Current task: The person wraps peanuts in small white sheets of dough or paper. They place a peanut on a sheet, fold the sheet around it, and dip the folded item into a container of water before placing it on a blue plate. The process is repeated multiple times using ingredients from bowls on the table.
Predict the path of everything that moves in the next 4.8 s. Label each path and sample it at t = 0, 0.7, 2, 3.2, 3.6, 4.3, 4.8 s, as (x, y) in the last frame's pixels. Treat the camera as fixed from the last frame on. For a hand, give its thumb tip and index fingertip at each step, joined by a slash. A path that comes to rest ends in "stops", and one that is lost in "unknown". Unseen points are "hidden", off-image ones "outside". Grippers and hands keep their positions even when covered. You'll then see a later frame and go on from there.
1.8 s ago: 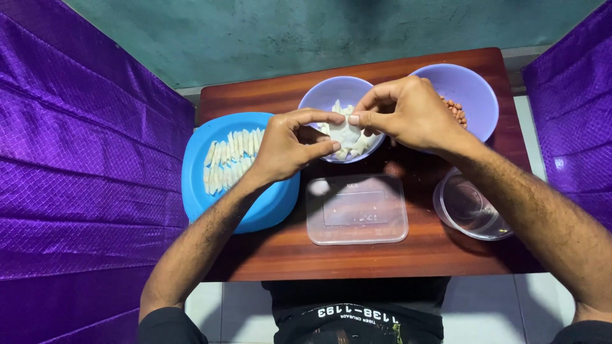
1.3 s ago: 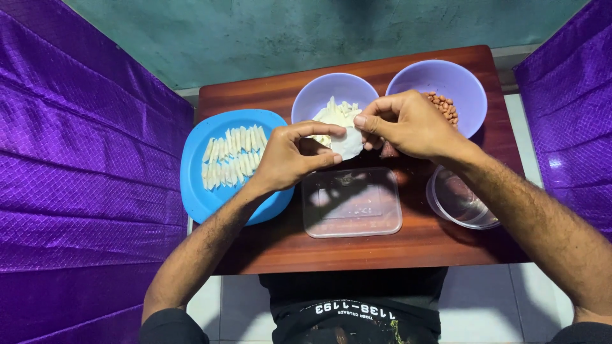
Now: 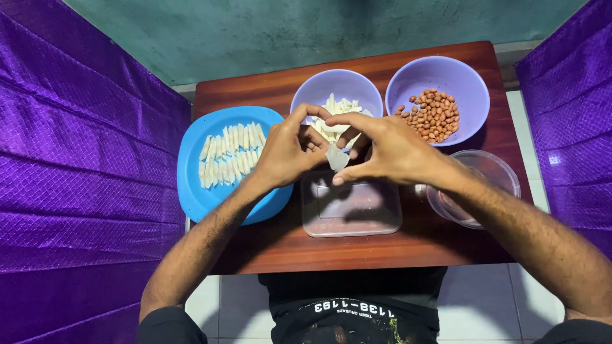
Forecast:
small white dough sheet: (337, 158) (345, 152) (351, 196) (353, 206) (354, 209) (345, 208) (347, 208)
left hand: (326, 154)/(327, 121) (329, 151)/(333, 122) (358, 202)/(360, 168) (344, 202)/(343, 197) (348, 195)/(349, 192) (342, 188)/(344, 187) (345, 189)/(341, 177)
right hand: (340, 184)/(326, 120) (350, 155)/(337, 123) (349, 208)/(348, 218) (358, 190)/(365, 209) (357, 192)/(369, 215) (351, 204)/(358, 215) (351, 206)/(370, 214)

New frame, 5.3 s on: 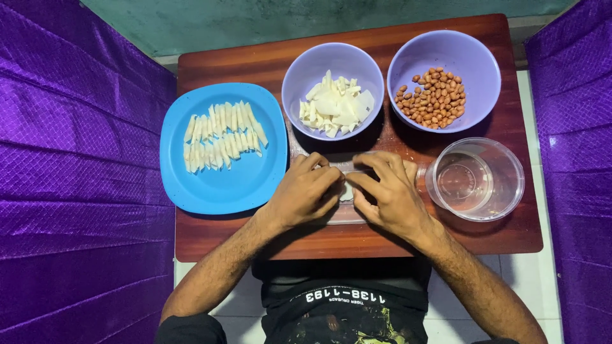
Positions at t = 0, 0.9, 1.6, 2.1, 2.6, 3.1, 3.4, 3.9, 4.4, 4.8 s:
reddish-brown peanut: hidden hidden hidden (410, 86) (452, 81) (443, 79) (442, 76) (435, 78) (428, 81) (422, 84)
left hand: (338, 192)/(337, 180) (343, 196)/(349, 175) (354, 204)/(361, 188) (405, 112)/(410, 95) (425, 103)/(426, 100) (416, 85)/(421, 85) (414, 87)/(419, 83) (412, 87)/(424, 77) (408, 82)/(410, 79) (408, 84)/(406, 82)
right hand: (354, 186)/(348, 177) (356, 188)/(352, 169) (439, 104)/(429, 98) (428, 106)/(423, 103) (469, 76)/(469, 79) (469, 95)/(466, 90) (466, 90)/(466, 86) (448, 99)/(446, 90) (427, 96)/(432, 96) (433, 93)/(438, 89)

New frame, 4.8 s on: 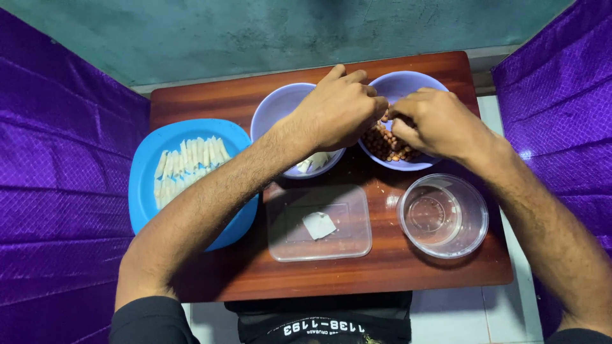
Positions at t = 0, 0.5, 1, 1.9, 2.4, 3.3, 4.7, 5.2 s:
left hand: (371, 117)/(369, 115) (333, 182)/(332, 180) (315, 235)/(317, 228) (317, 232)/(317, 228) (317, 229)/(318, 224) stops
right hand: (397, 125)/(402, 120) (388, 147)/(380, 133) (333, 229)/(322, 223) (327, 230)/(324, 228) (325, 231)/(324, 228) (330, 233)/(328, 223) (324, 227)/(326, 225) (326, 225)/(327, 223)

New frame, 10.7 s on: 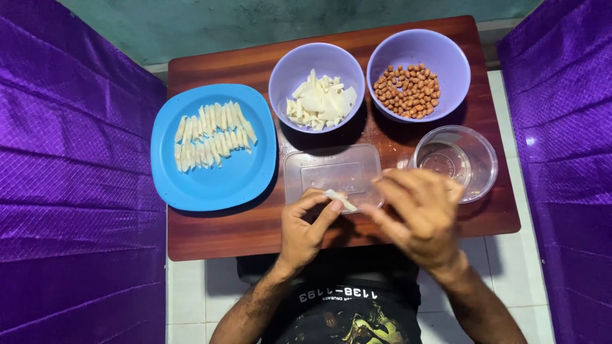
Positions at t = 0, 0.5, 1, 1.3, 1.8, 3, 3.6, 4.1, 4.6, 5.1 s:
small white dough sheet: (339, 200) (333, 199) (334, 200) (338, 207) (335, 205) (333, 208) (333, 206) (334, 204) (332, 207) (329, 208)
left hand: (341, 203)/(343, 201) (330, 206)/(337, 203) (334, 213)/(340, 209) (334, 215)/(341, 211) (339, 210)/(339, 212) (331, 215)/(338, 204) (333, 215)/(334, 200) (344, 212)/(342, 200) (342, 216)/(339, 201) (339, 216)/(335, 202)
right hand: (364, 201)/(372, 182) (400, 201)/(439, 165) (352, 228)/(360, 223) (349, 222)/(358, 216) (348, 225)/(350, 217) (346, 232)/(364, 210) (342, 230)/(362, 216) (338, 209)/(351, 205) (338, 209)/(348, 201) (338, 208)/(347, 200)

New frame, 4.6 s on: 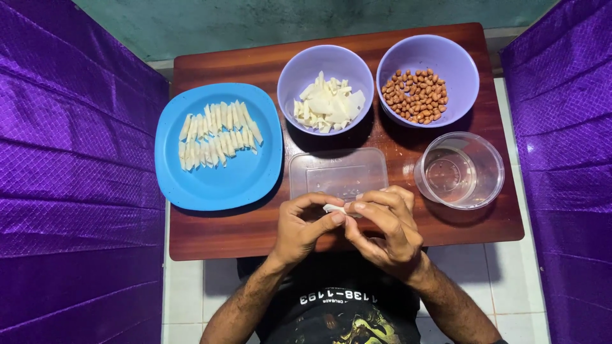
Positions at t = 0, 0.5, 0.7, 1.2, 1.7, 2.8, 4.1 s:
small white dough sheet: (338, 209) (335, 210) (336, 211) (333, 212) (315, 211) hidden hidden
left hand: (347, 219)/(344, 204) (344, 218)/(340, 205) (344, 219)/(340, 205) (339, 218)/(336, 205) (310, 216)/(307, 206) (253, 119)/(258, 120) (246, 135)/(235, 127)
right hand: (344, 211)/(355, 204) (344, 210)/(354, 202) (341, 210)/(352, 202) (338, 210)/(344, 202) (318, 214)/(317, 188) (273, 137)/(265, 127) (252, 130)/(244, 129)

